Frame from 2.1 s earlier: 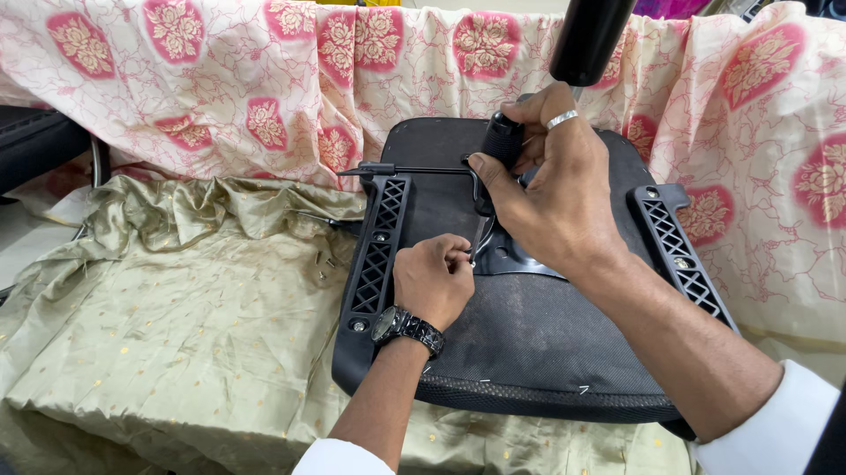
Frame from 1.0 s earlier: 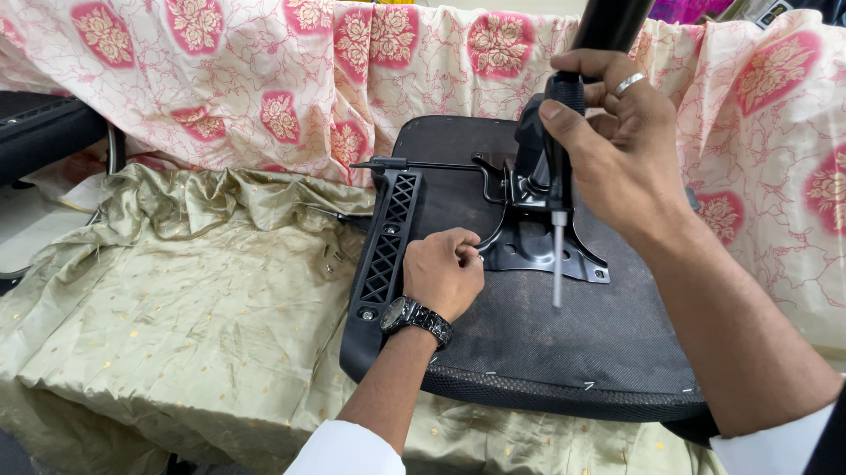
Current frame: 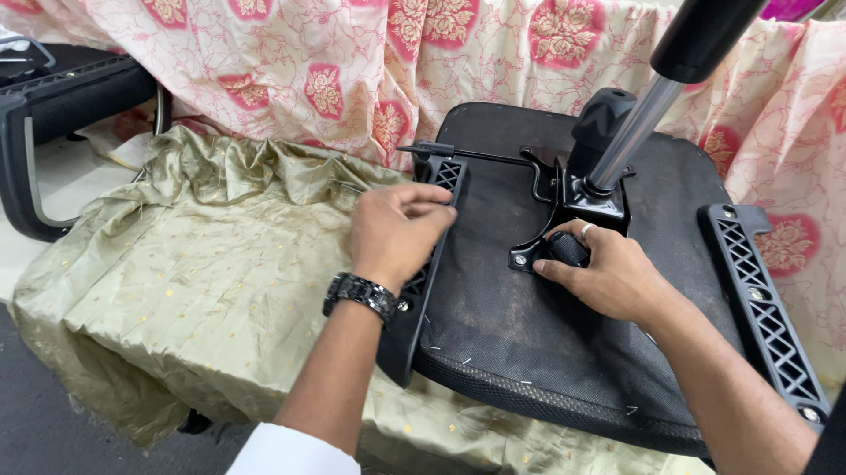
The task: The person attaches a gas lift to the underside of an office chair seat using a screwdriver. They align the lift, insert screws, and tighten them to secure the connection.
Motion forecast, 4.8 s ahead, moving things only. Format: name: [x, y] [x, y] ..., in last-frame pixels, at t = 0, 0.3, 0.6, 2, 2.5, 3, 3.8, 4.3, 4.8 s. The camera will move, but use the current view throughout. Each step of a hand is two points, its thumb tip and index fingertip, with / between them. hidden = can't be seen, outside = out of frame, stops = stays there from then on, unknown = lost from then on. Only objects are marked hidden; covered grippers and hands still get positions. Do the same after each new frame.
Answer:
black-handled screwdriver: [568, 251] [573, 249] [574, 245] [583, 243] [742, 234] [754, 108] [750, 123] [800, 223] [769, 289]
black office chair seat with armrests: [571, 290] [571, 290] [571, 290] [571, 290] [571, 290] [581, 287] [579, 287] [570, 268] [570, 268]
gas lift with black mounting plate: [654, 106] [654, 106] [654, 106] [654, 106] [654, 106] [658, 98] [649, 110] [631, 106] [631, 106]
small silver screw: hidden hidden hidden [338, 169] hidden hidden hidden [658, 297] hidden
left hand: [448, 213]/[444, 199] [351, 226]/[352, 220] [375, 271]/[361, 247] [341, 167]/[339, 168] [402, 158]/[404, 162] [557, 236]/[550, 241] [578, 243]/[562, 244] [646, 279]/[639, 276] [681, 308]/[673, 299]
right hand: [540, 269]/[554, 243] [538, 264]/[553, 242] [533, 254]/[554, 239] [546, 257]/[560, 241] [683, 162]/[712, 182] [702, 32]/[712, 34] [687, 63]/[723, 28] outside/[839, 115] [734, 207]/[715, 197]

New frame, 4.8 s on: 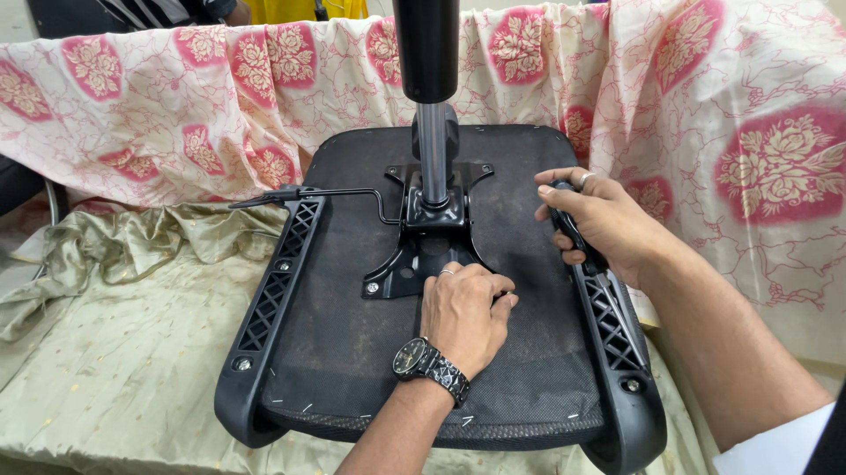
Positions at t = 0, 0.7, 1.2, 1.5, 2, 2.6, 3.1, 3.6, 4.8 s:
black-handled screwdriver: [591, 261] [598, 278] [591, 285] [580, 283] [575, 262] [649, 274] [638, 286] stops
left hand: [515, 296]/[511, 289] [503, 283]/[507, 281] [507, 285]/[502, 279] [487, 262]/[481, 261] [432, 219]/[426, 240] [452, 172]/[435, 179] [438, 166]/[428, 178] stops
right hand: [542, 192]/[537, 183] [546, 214]/[537, 208] [514, 235]/[515, 226] [497, 245]/[505, 235] [506, 228]/[518, 222] [567, 234]/[606, 263] [590, 227]/[595, 247] stops

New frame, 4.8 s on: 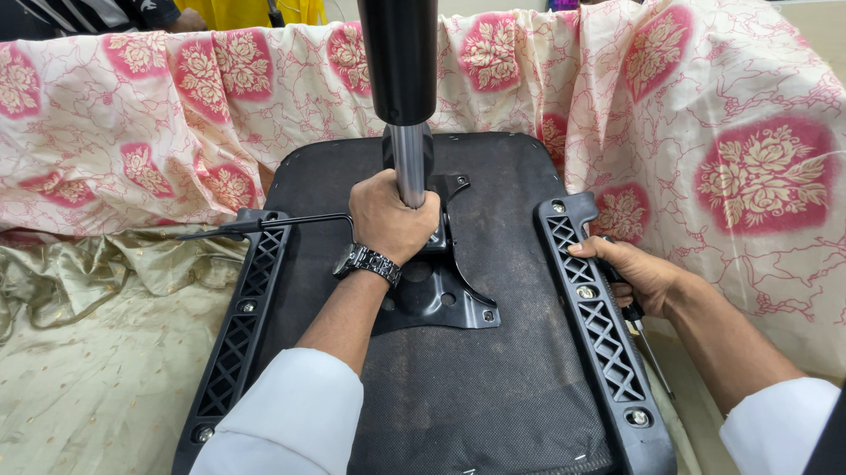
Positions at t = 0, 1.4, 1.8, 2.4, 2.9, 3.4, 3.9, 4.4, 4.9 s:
black-handled screwdriver: [631, 306] [632, 309] [630, 310] [630, 312] [626, 312] [628, 310] [632, 310] [638, 311] [660, 288]
left hand: [423, 191]/[412, 207] [428, 192]/[415, 209] [406, 198]/[399, 197] [363, 188]/[353, 189] [369, 188]/[359, 199] [396, 184]/[379, 210] [397, 184]/[367, 199] [392, 179]/[373, 196] [375, 172]/[362, 177]
right hand: [577, 248]/[584, 271] [579, 248]/[595, 276] [578, 245]/[596, 275] [576, 246]/[594, 277] [572, 248]/[585, 278] [571, 245]/[584, 271] [575, 247]/[587, 272] [576, 244]/[596, 275] [578, 241]/[605, 270]

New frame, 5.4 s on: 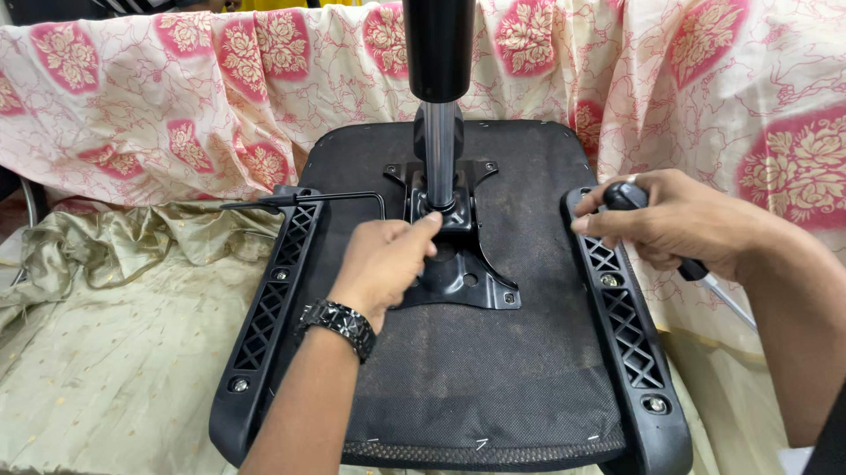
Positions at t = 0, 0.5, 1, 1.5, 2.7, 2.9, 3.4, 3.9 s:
black-handled screwdriver: [685, 261] [524, 245] [529, 248] [592, 236] [475, 209] [473, 204] [482, 192] [463, 178]
left hand: [434, 218]/[428, 255] [495, 193]/[504, 238] [497, 200]/[529, 241] [470, 255]/[481, 284] [312, 241]/[322, 253] [313, 243]/[322, 251] [313, 246]/[316, 258] [317, 254]/[319, 259]
right hand: [573, 226]/[583, 220] [496, 281]/[499, 263] [505, 288]/[504, 258] [504, 219]/[519, 205] [423, 136]/[418, 157] [415, 137]/[414, 153] [420, 153]/[426, 151] [402, 137]/[408, 126]

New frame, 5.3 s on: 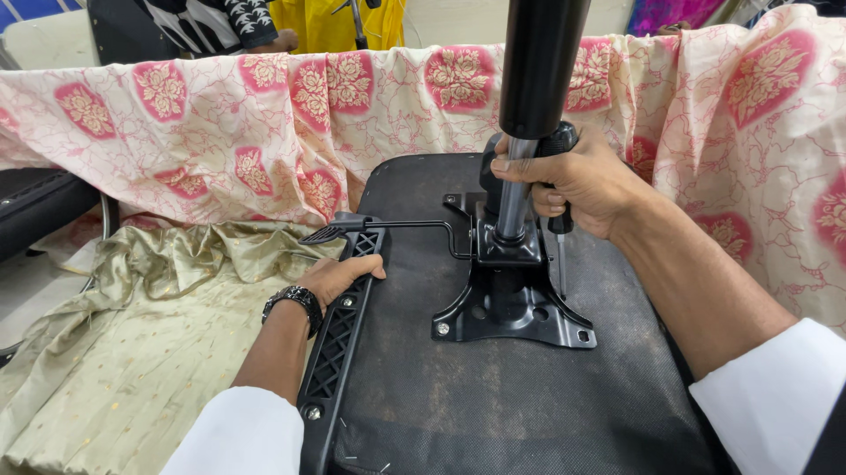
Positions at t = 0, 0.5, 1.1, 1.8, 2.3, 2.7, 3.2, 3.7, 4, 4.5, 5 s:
black-handled screwdriver: [559, 211] [560, 213] [561, 213] [584, 213] [698, 264] [578, 185] [567, 187] [565, 191] stops
left hand: [380, 273]/[374, 279] [379, 273]/[374, 279] [380, 275]/[372, 280] [382, 274]/[372, 277] [387, 269]/[325, 276] [383, 265]/[323, 275] [380, 277]/[353, 280] stops
right hand: [499, 169]/[505, 155] [502, 170]/[506, 155] [500, 169]/[504, 156] [519, 179]/[535, 156] [635, 199]/[643, 217] [556, 220]/[592, 186] [544, 221]/[565, 182] [544, 222]/[545, 198] stops

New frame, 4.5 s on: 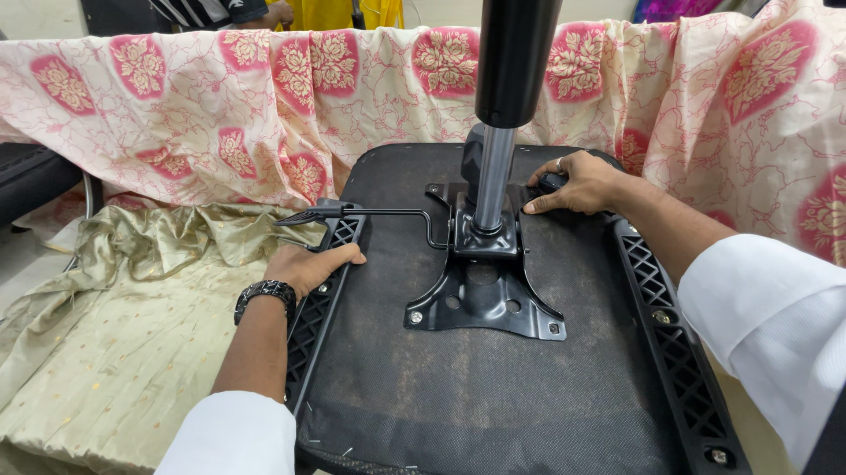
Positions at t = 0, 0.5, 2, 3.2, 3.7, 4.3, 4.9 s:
black-handled screwdriver: [554, 182] [551, 184] [625, 280] [582, 232] [634, 173] [586, 170] [589, 169]
left hand: [360, 263]/[333, 268] [363, 265]/[331, 269] [552, 204]/[512, 226] [529, 201]/[531, 221] [570, 273]/[532, 259] [571, 283]/[542, 266] [564, 283]/[538, 268]
right hand: [527, 213]/[533, 188] [524, 215]/[533, 193] [546, 267]/[562, 260] [545, 277]/[556, 262] [568, 157]/[583, 146] [550, 183]/[551, 172] [545, 184]/[546, 180]

